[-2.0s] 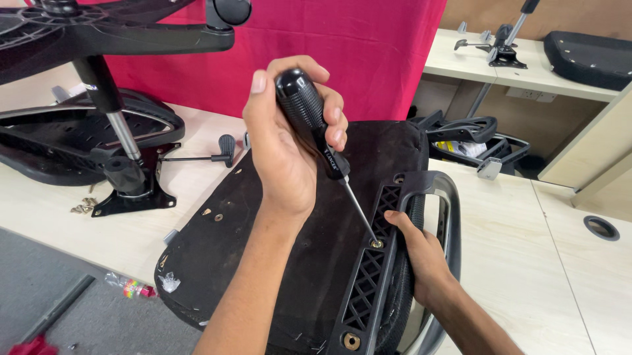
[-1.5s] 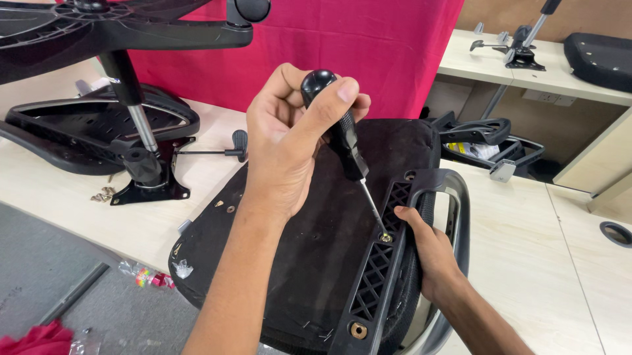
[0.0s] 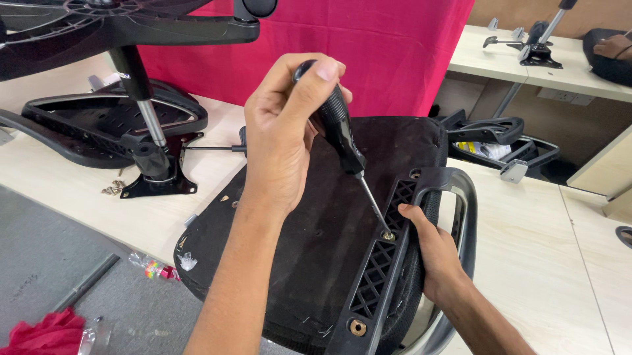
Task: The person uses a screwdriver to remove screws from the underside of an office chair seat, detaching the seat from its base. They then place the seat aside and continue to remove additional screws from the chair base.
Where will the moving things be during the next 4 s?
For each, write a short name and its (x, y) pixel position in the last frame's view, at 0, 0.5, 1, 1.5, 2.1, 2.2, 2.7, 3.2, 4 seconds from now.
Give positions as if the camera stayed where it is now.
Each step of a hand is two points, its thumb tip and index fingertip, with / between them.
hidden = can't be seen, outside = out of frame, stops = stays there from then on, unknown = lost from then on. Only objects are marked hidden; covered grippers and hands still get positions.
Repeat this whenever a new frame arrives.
black-handled screwdriver: (348, 153) (339, 154) (335, 150) (317, 157) (324, 153) (323, 149) (333, 148) (326, 155) (325, 157)
left hand: (325, 67)/(335, 74) (278, 42)/(330, 66) (289, 50)/(318, 60) (291, 50)/(286, 63) (286, 42)/(288, 63) (276, 49)/(292, 58) (325, 50)/(293, 70) (256, 54)/(310, 69) (253, 50)/(299, 70)

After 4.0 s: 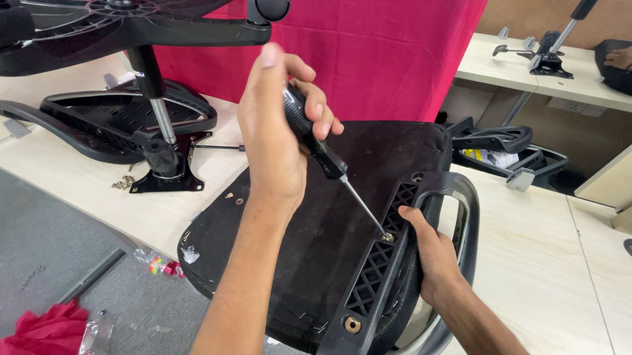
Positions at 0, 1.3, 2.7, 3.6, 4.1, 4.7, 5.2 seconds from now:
black-handled screwdriver: (330, 160) (341, 149) (333, 159) (332, 163) (310, 159) (345, 154) (331, 159)
left hand: (264, 56)/(307, 76) (320, 80)/(306, 60) (277, 69)/(308, 61) (284, 98)/(318, 88) (220, 56)/(270, 84) (273, 49)/(342, 73) (329, 53)/(315, 81)

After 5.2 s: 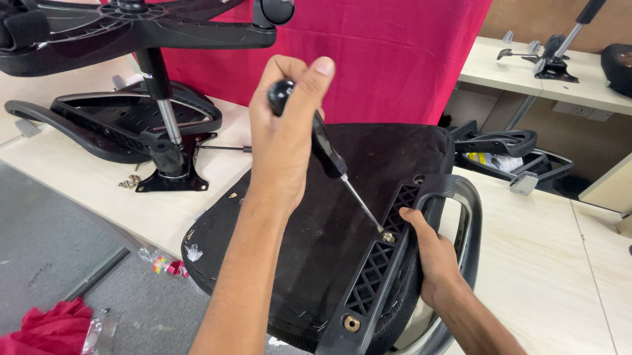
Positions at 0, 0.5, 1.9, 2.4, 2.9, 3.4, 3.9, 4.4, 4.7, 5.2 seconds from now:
black-handled screwdriver: (330, 158) (328, 165) (331, 162) (337, 152) (326, 162) (345, 152) (335, 154) (339, 152) (342, 152) (327, 160)
left hand: (328, 54)/(315, 82) (221, 49)/(282, 112) (208, 51)/(299, 104) (283, 43)/(332, 59) (305, 67)/(296, 93) (317, 61)/(335, 70) (321, 56)/(311, 71) (309, 48)/(319, 64) (321, 87)/(320, 77) (306, 52)/(314, 84)

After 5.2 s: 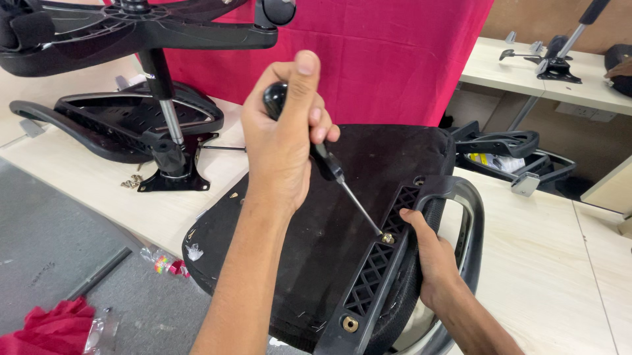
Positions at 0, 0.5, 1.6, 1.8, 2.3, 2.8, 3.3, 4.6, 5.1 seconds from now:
black-handled screwdriver: (327, 161) (325, 165) (333, 156) (340, 153) (335, 151) (334, 159) (367, 154) (344, 154) (319, 152)
left hand: (307, 54)/(315, 86) (246, 49)/(287, 108) (262, 71)/(313, 88) (291, 72)/(317, 58) (282, 65)/(318, 56) (268, 80)/(306, 97) (332, 71)/(373, 60) (339, 75)/(319, 88) (258, 46)/(275, 84)

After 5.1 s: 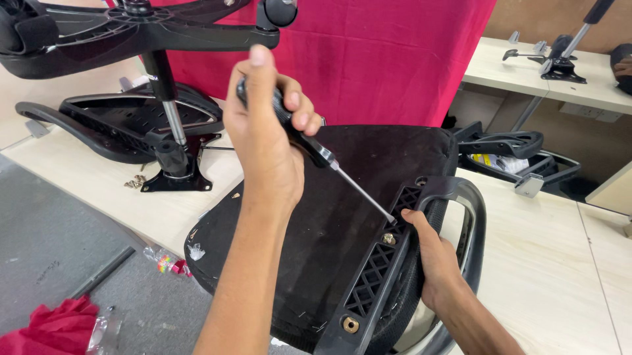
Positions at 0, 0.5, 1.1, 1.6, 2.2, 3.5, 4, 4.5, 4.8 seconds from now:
black-handled screwdriver: (316, 151) (329, 156) (329, 148) (335, 149) (341, 152) (332, 160) (332, 148) (332, 156) (339, 155)
left hand: (254, 45)/(272, 83) (265, 54)/(289, 79) (263, 32)/(291, 64) (275, 29)/(308, 68) (322, 65)/(308, 89) (316, 50)/(320, 87) (239, 22)/(289, 91) (264, 30)/(301, 88) (272, 26)/(310, 88)

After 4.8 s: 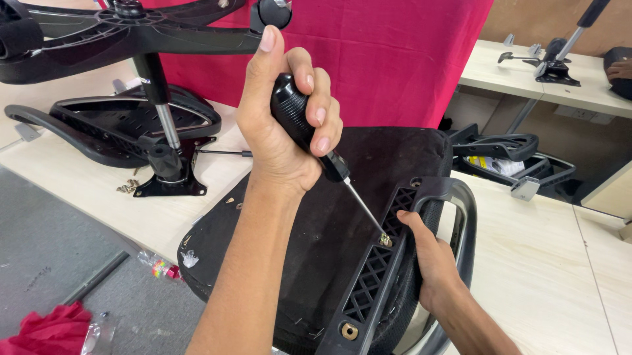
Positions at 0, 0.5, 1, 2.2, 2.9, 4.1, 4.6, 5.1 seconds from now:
black-handled screwdriver: (331, 161) (337, 154) (323, 165) (312, 252) (301, 255) (300, 255) (294, 258) (295, 258)
left hand: (261, 32)/(301, 93) (281, 46)/(329, 72) (305, 62)/(302, 98) (389, 248)/(390, 230) (390, 245)/(374, 237) (391, 252)/(378, 241) (393, 261)/(389, 231) (391, 255)/(391, 229)

